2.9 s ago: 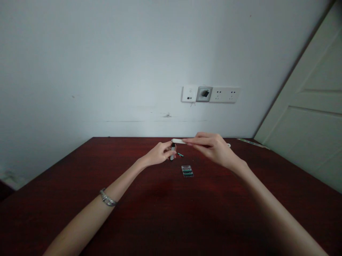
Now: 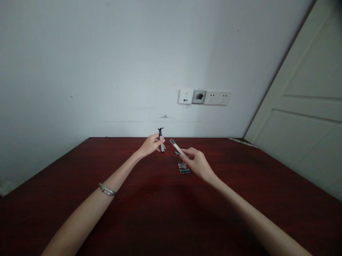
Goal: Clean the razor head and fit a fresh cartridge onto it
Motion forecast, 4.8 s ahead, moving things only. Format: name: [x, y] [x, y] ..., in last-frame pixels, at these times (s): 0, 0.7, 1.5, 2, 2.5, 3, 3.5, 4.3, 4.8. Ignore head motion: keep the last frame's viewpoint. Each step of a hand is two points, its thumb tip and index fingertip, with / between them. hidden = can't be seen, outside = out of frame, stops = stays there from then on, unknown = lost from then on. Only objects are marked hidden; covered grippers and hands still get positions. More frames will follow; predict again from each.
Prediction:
grey and black razor handle: [161, 141] [165, 142] [165, 144] [166, 146] stops
long white cleaning brush: [183, 155] [178, 180] [176, 184] stops
green and black razor cartridge: [184, 169] [184, 169] [184, 169] [184, 169] [184, 169] [182, 168] [182, 168] [183, 168] [182, 160]
left hand: [166, 140]/[164, 141] [170, 142]/[167, 143] [170, 144]/[167, 145] [170, 146]/[168, 147] stops
right hand: [181, 156]/[177, 152] [175, 174]/[175, 174] [179, 167]/[180, 170] [186, 164]/[183, 167] [185, 168]/[183, 169] [184, 168]/[183, 169] [184, 166]/[184, 169] [185, 165]/[183, 169] [186, 159]/[184, 162]

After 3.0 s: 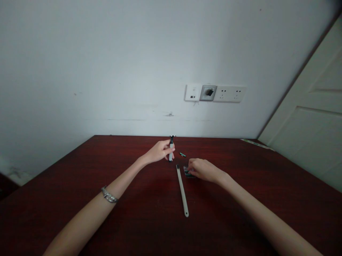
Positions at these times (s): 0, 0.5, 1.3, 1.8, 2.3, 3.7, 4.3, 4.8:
green and black razor cartridge: [189, 171] [189, 171] [190, 171] [189, 164] [186, 146] [184, 145] [183, 143] [185, 138]
right hand: [190, 172]/[189, 173] [190, 170]/[190, 173] [192, 169]/[190, 173] [193, 163]/[191, 166] [189, 148]/[186, 148] [187, 147]/[184, 142] [187, 145]/[185, 143] [189, 141]/[189, 139]

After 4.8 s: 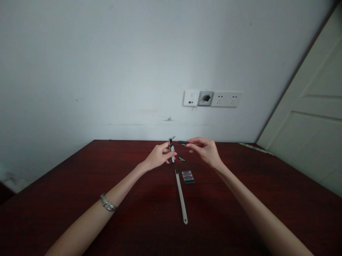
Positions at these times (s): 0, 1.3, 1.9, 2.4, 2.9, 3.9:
grey and black razor handle: [172, 151] [178, 161] stops
left hand: [177, 154]/[174, 152] [186, 164]/[179, 163] [185, 162]/[179, 162] [185, 162]/[180, 161] [184, 161]/[182, 157] [184, 159]/[185, 158]

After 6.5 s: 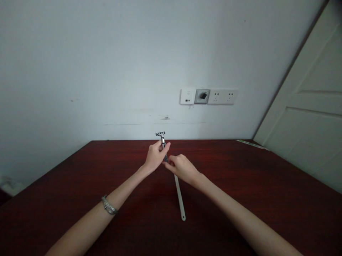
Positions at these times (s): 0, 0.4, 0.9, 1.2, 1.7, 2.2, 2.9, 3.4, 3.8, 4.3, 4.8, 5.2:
grey and black razor handle: [165, 149] [169, 150] [169, 151] [170, 152] [173, 155] [170, 170] [166, 182] stops
green and black razor cartridge: [161, 134] [167, 132] [170, 133] [171, 135] [173, 139] [170, 157] [165, 168] [166, 168] [169, 169] stops
left hand: [170, 144]/[163, 151] [169, 142]/[172, 146] [172, 145]/[170, 148] [173, 146]/[170, 150] [175, 148]/[173, 154] [158, 143]/[158, 151] [158, 144]/[157, 153] [159, 147]/[158, 154] [159, 148]/[159, 155] [160, 149]/[159, 156] [160, 150]/[159, 157] [161, 154]/[160, 158]
right hand: [165, 163]/[171, 168] [164, 161]/[167, 168] [167, 161]/[167, 168] [169, 157]/[174, 165] [171, 159]/[178, 168] [168, 174]/[173, 180] [164, 187]/[168, 187] [163, 187]/[169, 186] [165, 188]/[170, 188] [166, 189]/[170, 189] [163, 189]/[170, 188] [189, 173]/[186, 165]

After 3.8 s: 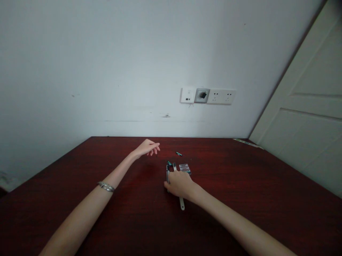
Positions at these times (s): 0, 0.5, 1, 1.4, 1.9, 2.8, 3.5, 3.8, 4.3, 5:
green and black razor cartridge: [179, 153] [179, 153] [179, 153] [179, 153] [179, 153] [180, 154] [183, 154] [183, 154] [184, 154] [186, 167]
left hand: [160, 144]/[159, 151] [161, 144]/[159, 152] [161, 145]/[159, 152] [162, 150]/[160, 154] [169, 152]/[170, 152] [176, 153]/[177, 153] [177, 153]/[178, 154] [178, 154]/[178, 155] [179, 154]/[179, 154] [173, 149]/[173, 149]
right hand: [166, 181]/[170, 181] [166, 182]/[170, 182] [164, 181]/[170, 182] [188, 168]/[186, 160] [187, 176]/[184, 166] [191, 163]/[191, 163] [190, 155]/[187, 153] [188, 155]/[187, 156] [188, 155]/[188, 156] [191, 168]/[191, 168]

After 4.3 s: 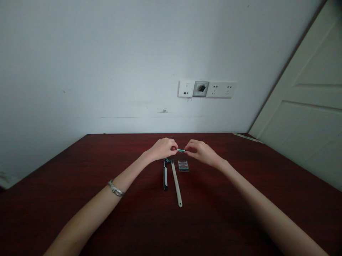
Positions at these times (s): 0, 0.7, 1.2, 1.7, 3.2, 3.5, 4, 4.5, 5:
green and black razor cartridge: [181, 151] [184, 164] [184, 165] [183, 165] [182, 165] [182, 164] [184, 161] stops
left hand: [176, 151]/[177, 151] [171, 145]/[171, 146] [171, 147]/[171, 148] [171, 147]/[171, 148] [171, 148]/[172, 149] [174, 150]/[175, 151] [183, 161]/[182, 162] [184, 161]/[183, 163] [184, 158]/[183, 161]
right hand: [186, 152]/[185, 152] [189, 165]/[189, 165] [189, 166]/[189, 166] [189, 165]/[188, 166] [186, 165]/[185, 166] [186, 163]/[185, 165] [186, 158]/[184, 160] [185, 156]/[186, 153] [182, 161]/[189, 158]

